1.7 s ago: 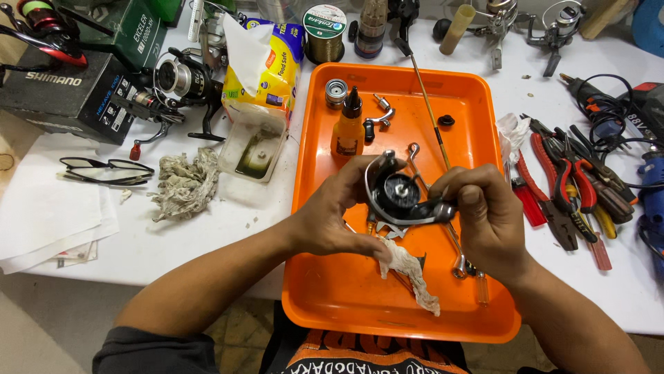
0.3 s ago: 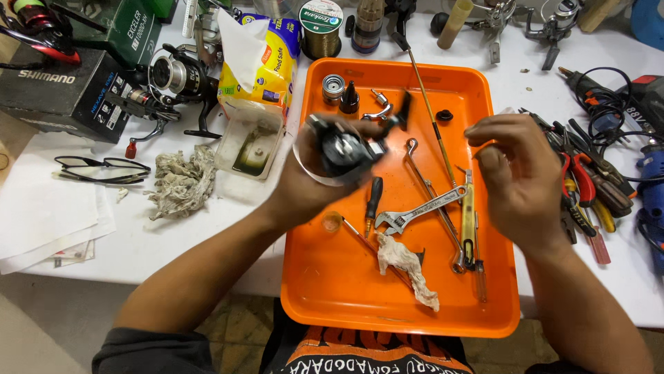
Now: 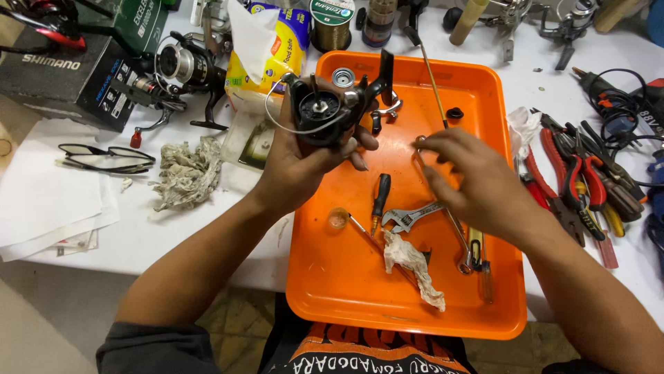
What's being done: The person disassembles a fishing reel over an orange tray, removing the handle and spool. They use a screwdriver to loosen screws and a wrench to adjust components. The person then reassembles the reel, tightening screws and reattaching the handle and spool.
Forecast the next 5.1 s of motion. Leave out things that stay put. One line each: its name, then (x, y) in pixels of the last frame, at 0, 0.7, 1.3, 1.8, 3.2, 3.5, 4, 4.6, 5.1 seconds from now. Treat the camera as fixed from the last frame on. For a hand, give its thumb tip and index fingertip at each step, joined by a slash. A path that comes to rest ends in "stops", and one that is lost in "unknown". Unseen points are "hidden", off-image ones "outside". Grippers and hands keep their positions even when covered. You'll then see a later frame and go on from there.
black spinning reel body with wire bail: (323, 110) (318, 100) (268, 83) (244, 80) (349, 162) (354, 174) (354, 181) (335, 168) (340, 169)
black-handled screwdriver with amber neck: (380, 198) (375, 206) (368, 203) hidden (440, 221) (452, 227) (445, 231) (429, 196) (432, 211)
left hand: (352, 144)/(338, 98) (323, 137)/(325, 84) (272, 114)/(287, 67) (248, 116)/(262, 57) (386, 195)/(362, 152) (394, 203)/(381, 169) (392, 209)/(375, 176) (378, 193)/(359, 158) (383, 193)/(362, 161)
right hand: (424, 172)/(416, 146) (380, 212)/(369, 201) (381, 206)/(392, 201) (332, 203)/(332, 184) (405, 197)/(410, 192) (413, 204)/(418, 197) (408, 216)/(411, 203) (428, 203)/(412, 179) (411, 215)/(411, 190)

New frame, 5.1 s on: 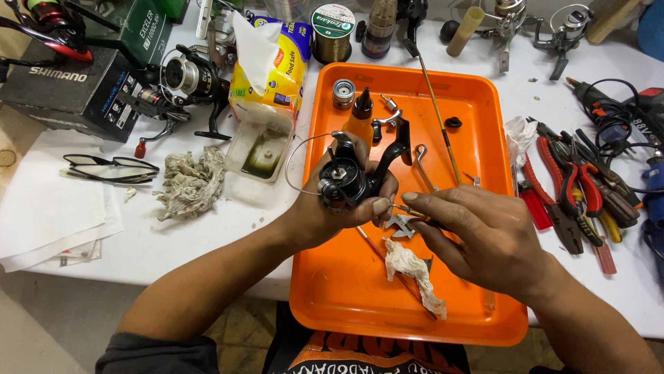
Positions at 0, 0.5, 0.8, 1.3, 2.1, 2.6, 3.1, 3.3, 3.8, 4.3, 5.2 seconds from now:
black spinning reel body with wire bail: (342, 180) (343, 180) (343, 179) (348, 179) (347, 176) (370, 208) (376, 208) (376, 206) (377, 205) (376, 203) (373, 198)
black-handled screwdriver with amber neck: (433, 220) (429, 224) hidden hidden hidden hidden hidden hidden hidden (420, 215) (420, 207)
left hand: (385, 202)/(364, 171) (384, 203)/(363, 173) (386, 204)/(363, 173) (389, 201)/(364, 174) (388, 198)/(360, 170) (382, 188)/(375, 176) (376, 197)/(374, 184) (380, 198)/(375, 183) (373, 197)/(374, 180) (366, 195)/(373, 178) (365, 192)/(371, 171)
right hand: (412, 224)/(412, 199) (409, 229)/(409, 190) (411, 225)/(407, 199) (420, 213)/(398, 204) (423, 215)/(403, 201) (454, 251)/(429, 229) (452, 219)/(395, 215) (451, 220)/(401, 214) (424, 229)/(401, 212) (420, 227)/(444, 220) (421, 223)/(411, 186)

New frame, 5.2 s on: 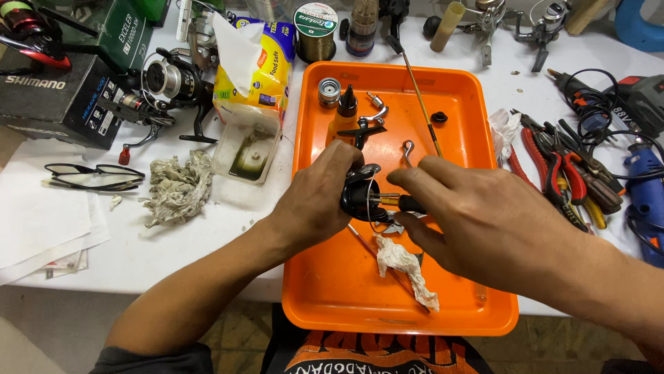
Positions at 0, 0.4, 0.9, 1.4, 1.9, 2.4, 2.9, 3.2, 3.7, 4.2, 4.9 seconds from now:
black spinning reel body with wire bail: (361, 195) (360, 194) (360, 193) (360, 198) (361, 206) (359, 209) (362, 210) (360, 209) (362, 209) (363, 212) (365, 216)
black-handled screwdriver with amber neck: (407, 203) (401, 198) (402, 200) (401, 205) (399, 212) (392, 216) (416, 216) (413, 213) (415, 207) (413, 211) (411, 217)
left hand: (353, 190)/(358, 169) (351, 189)/(356, 168) (348, 188)/(355, 167) (353, 192)/(359, 171) (358, 199)/(366, 178) (367, 211)/(372, 186) (363, 207)/(370, 187) (364, 208)/(368, 187) (366, 209)/(370, 188) (367, 211)/(370, 191) (368, 221)/(363, 206)
right hand: (408, 218)/(397, 182) (405, 206)/(423, 197) (404, 212)/(429, 202) (403, 218)/(430, 213) (395, 224)/(427, 221) (392, 224)/(424, 225) (420, 225)/(406, 223) (438, 214)/(390, 214) (425, 218)/(403, 218) (418, 234)/(390, 220) (414, 230)/(387, 224)

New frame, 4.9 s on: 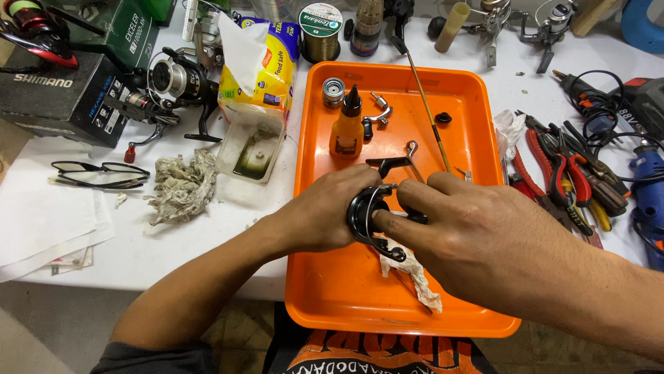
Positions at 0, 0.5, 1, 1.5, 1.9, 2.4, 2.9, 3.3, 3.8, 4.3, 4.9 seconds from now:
black-handled screwdriver with amber neck: (415, 216) (419, 212) (418, 213) (417, 213) hidden hidden hidden (406, 231) (420, 233) stops
left hand: (372, 220)/(367, 205) (372, 221)/(368, 205) (378, 226)/(368, 206) (376, 222)/(368, 205) (376, 222)/(367, 202) (377, 220)/(369, 202) (371, 218)/(372, 201) (376, 222)/(374, 196) (370, 207)/(375, 190) (370, 204)/(375, 188) (363, 200)/(372, 185)
right hand: (418, 229)/(391, 223) (419, 232)/(389, 222) (420, 235)/(388, 222) (421, 236)/(389, 222) (417, 238)/(385, 222) (416, 239)/(386, 224) (426, 241)/(402, 234) (421, 240)/(393, 215) (417, 245)/(420, 224) (415, 247)/(424, 227) (419, 244)/(427, 227)

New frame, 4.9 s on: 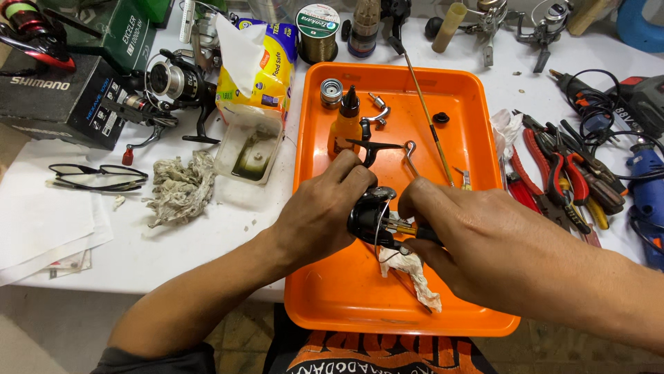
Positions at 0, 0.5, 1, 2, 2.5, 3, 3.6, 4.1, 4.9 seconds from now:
black spinning reel body with wire bail: (369, 217) (370, 212) (372, 210) (371, 215) (370, 214) (351, 182) (365, 192) (384, 180) (380, 188)
black-handled screwdriver with amber neck: (421, 233) (417, 225) (417, 224) (394, 228) (403, 227) (421, 226) (434, 249) stops
left hand: (361, 200)/(370, 185) (358, 196)/(365, 183) (356, 192)/(361, 182) (362, 195)/(365, 186) (359, 197)/(364, 186) (383, 233)/(374, 168) (304, 189)/(401, 187) (372, 162)/(390, 164) (395, 226)/(390, 146)
right hand: (417, 243)/(425, 226) (407, 239)/(421, 221) (405, 239)/(409, 209) (395, 244)/(412, 232) (394, 243)/(406, 215) (424, 240)/(423, 213) (416, 176)/(392, 182) (451, 171)/(430, 181) (444, 178)/(425, 190)

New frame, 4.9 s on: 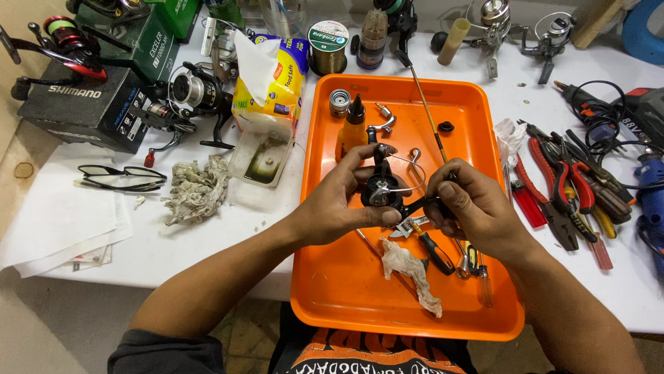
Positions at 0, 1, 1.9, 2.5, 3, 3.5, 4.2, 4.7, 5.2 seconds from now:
black spinning reel body with wire bail: (383, 191) (408, 195) (404, 203) (390, 198) (395, 221) (392, 223) (383, 181) (391, 205) (423, 233)
left hand: (395, 226)/(392, 152) (355, 164)/(360, 124) (353, 161)/(357, 116) (397, 227)/(399, 173) (401, 241)/(413, 197) (400, 242)/(411, 199) (391, 218)/(387, 163) (386, 246)/(394, 174) (378, 185)/(387, 170)
right hand: (444, 183)/(426, 194) (482, 164)/(452, 192) (484, 186)/(451, 209) (463, 218)/(442, 175) (411, 216)/(416, 209) (407, 219)/(415, 212) (453, 179)/(435, 174) (451, 168)/(435, 189) (462, 170)/(444, 195)

